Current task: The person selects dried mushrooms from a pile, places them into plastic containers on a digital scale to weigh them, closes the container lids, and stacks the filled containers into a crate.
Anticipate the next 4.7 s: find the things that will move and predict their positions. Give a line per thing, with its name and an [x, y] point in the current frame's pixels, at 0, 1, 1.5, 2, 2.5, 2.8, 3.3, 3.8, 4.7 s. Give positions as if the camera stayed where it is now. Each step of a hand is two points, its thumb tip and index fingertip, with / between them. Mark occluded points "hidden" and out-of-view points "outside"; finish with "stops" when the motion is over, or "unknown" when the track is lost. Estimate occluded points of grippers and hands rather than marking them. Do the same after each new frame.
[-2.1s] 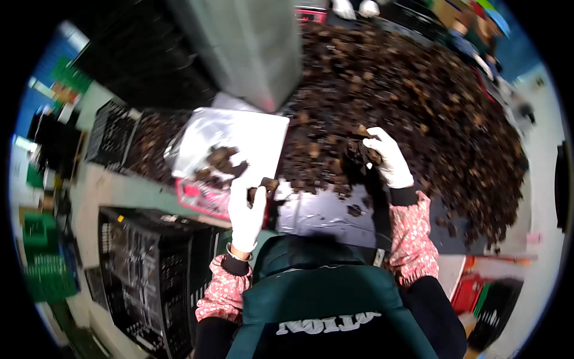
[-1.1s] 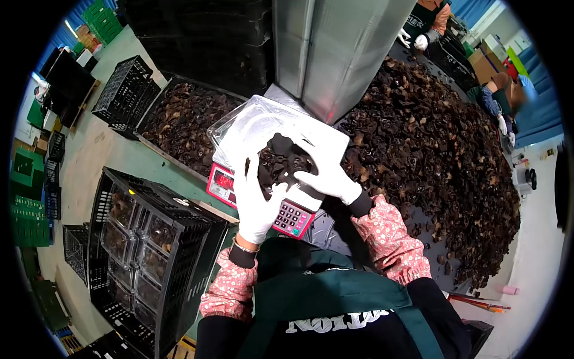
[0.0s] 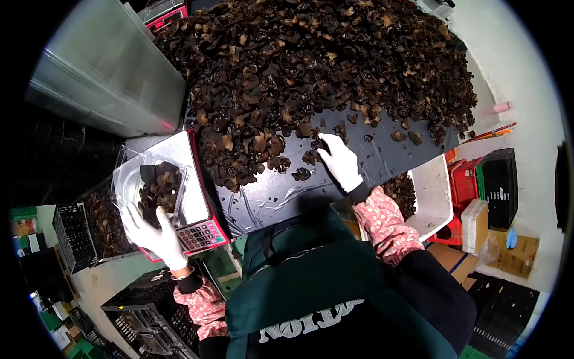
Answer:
dark mushroom piece: [301, 174] [303, 173] [277, 189] [262, 196] [266, 187] [290, 179] hidden hidden hidden
left hand: [155, 207]/[129, 202] [301, 177]/[297, 167] [278, 193]/[273, 182] [260, 199]/[260, 192] [261, 187]/[257, 175] [285, 184]/[279, 167] [274, 200]/[272, 184] [157, 251]/[152, 242] [153, 236]/[145, 232]
right hand: [320, 150]/[322, 135] [376, 177]/[375, 170] [304, 160]/[298, 152] [293, 157]/[294, 153] [368, 162]/[365, 157] [360, 168]/[357, 159] [330, 172]/[323, 168] [289, 159]/[284, 151] [140, 134]/[141, 149]

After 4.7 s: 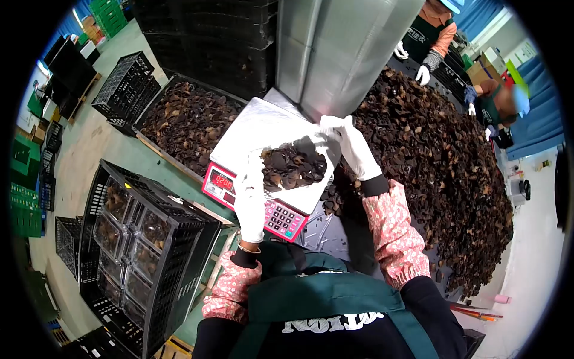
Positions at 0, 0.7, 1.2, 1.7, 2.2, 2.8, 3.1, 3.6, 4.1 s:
clear plastic clamshell container: [292, 162] [299, 173] [294, 176] [292, 176] [161, 269] [97, 264] hidden hidden hidden
left hand: [255, 181]/[247, 170] [274, 201]/[270, 185] [243, 202]/[236, 190] [264, 248]/[266, 237] [169, 289]/[155, 278] [92, 260]/[90, 266] [103, 113]/[106, 101] outside outside
right hand: [343, 117]/[324, 122] [339, 181]/[334, 190] [349, 193]/[337, 194] [345, 145]/[339, 140] [272, 230]/[263, 226] [290, 222]/[281, 223] [334, 228]/[324, 227] [378, 270]/[374, 265] [397, 265]/[402, 259]

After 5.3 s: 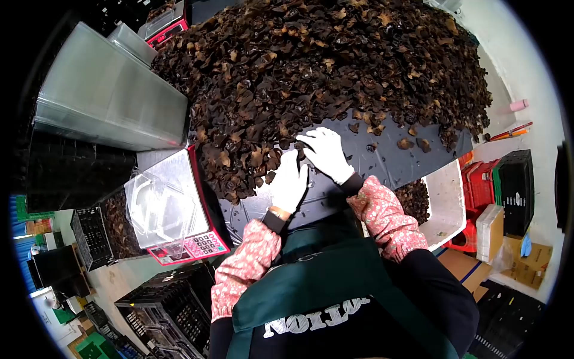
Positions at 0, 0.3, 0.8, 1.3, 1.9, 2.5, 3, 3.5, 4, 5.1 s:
handful of dark mushrooms: hidden hidden hidden hidden hidden [321, 147] [315, 153] [365, 147] [352, 140] [161, 218]
left hand: [304, 164]/[296, 150] [300, 166]/[297, 165] [295, 167]/[292, 164] [318, 157]/[308, 136] [292, 162]/[295, 147] [326, 170]/[319, 163] [294, 162]/[298, 155] [327, 163]/[322, 149] [327, 152]/[323, 148] [162, 226]/[155, 220]
right hand: [306, 149]/[300, 137] [304, 148]/[302, 145] [296, 149]/[299, 148] [399, 204]/[406, 195] [309, 146]/[311, 134] [340, 158]/[337, 151] [304, 148]/[314, 132] [366, 135]/[364, 141] [356, 126]/[357, 120] [164, 222]/[154, 213]

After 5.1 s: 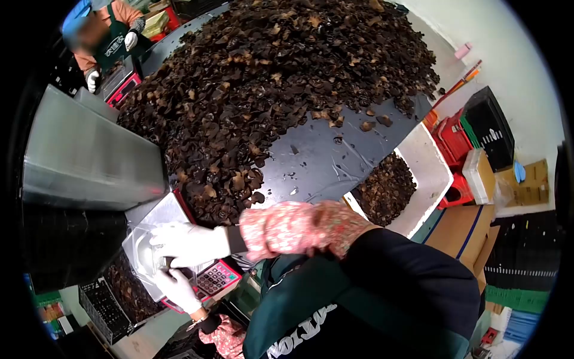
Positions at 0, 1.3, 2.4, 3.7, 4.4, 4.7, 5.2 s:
left hand: [170, 272]/[161, 267] [159, 268]/[152, 259] [308, 125]/[308, 117] [310, 121]/[307, 113] [322, 121]/[324, 111] [331, 120]/[332, 113] [297, 142]/[298, 137]
right hand: [171, 262]/[160, 255] [346, 177]/[345, 175] [402, 165]/[407, 156] [336, 102]/[331, 99] [397, 148]/[398, 143] [381, 121]/[380, 119] [370, 116]/[368, 114]

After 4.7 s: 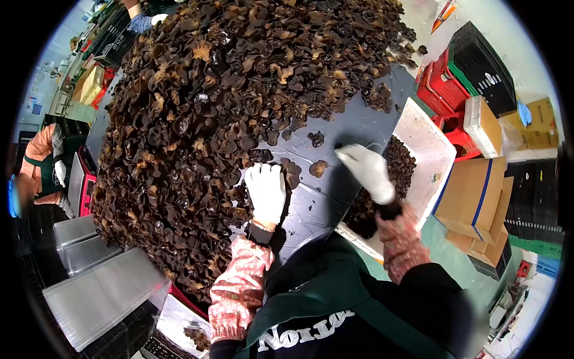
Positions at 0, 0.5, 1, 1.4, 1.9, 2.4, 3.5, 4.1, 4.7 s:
handful of dark mushrooms: hidden hidden hidden hidden hidden hidden [244, 214] [183, 236] [202, 340]
small bunch of dark mushrooms: hidden hidden hidden hidden hidden hidden [217, 297] [198, 355] [204, 357]
left hand: [279, 174]/[278, 165] [245, 232]/[244, 225] [267, 231]/[242, 217] [258, 247]/[245, 240] [253, 268]/[243, 260] [256, 268]/[247, 259] [214, 306]/[212, 293] [200, 358]/[195, 356] [212, 357]/outside
right hand: [344, 155]/[342, 151] [326, 157]/[324, 153] [301, 197]/[304, 164] [252, 203]/[252, 200] [249, 207]/[248, 202] [418, 210]/[405, 204] [246, 229]/[229, 221] [176, 259]/[168, 248] [201, 347]/[193, 349]

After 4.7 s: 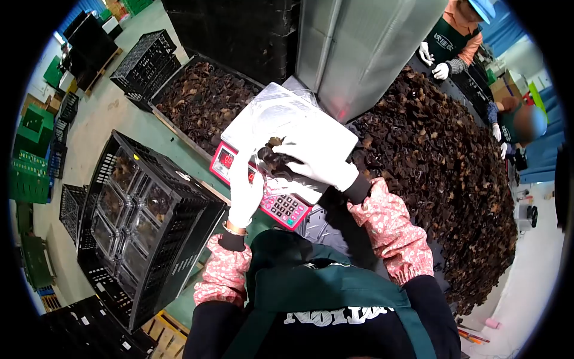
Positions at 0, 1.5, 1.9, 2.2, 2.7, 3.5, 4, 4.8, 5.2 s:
handful of dark mushrooms: [280, 160] [292, 163] [300, 160] stops
few dark mushroom pieces: hidden hidden hidden hidden hidden [418, 244] [433, 278] [405, 257] [380, 221]
left hand: [258, 174]/[250, 147] [267, 165]/[270, 156] [331, 216]/[334, 205] [286, 174]/[277, 163] [281, 176]/[276, 164] [364, 215]/[372, 207] [398, 249]/[402, 242] [401, 240]/[401, 238] [331, 207]/[332, 198]
right hand: [290, 165]/[280, 147] [309, 160]/[306, 140] [344, 208]/[340, 190] [406, 276]/[406, 270] [411, 293]/[413, 289] [412, 247]/[425, 240] [436, 275]/[439, 268] [412, 247]/[407, 248] [383, 210]/[375, 206]

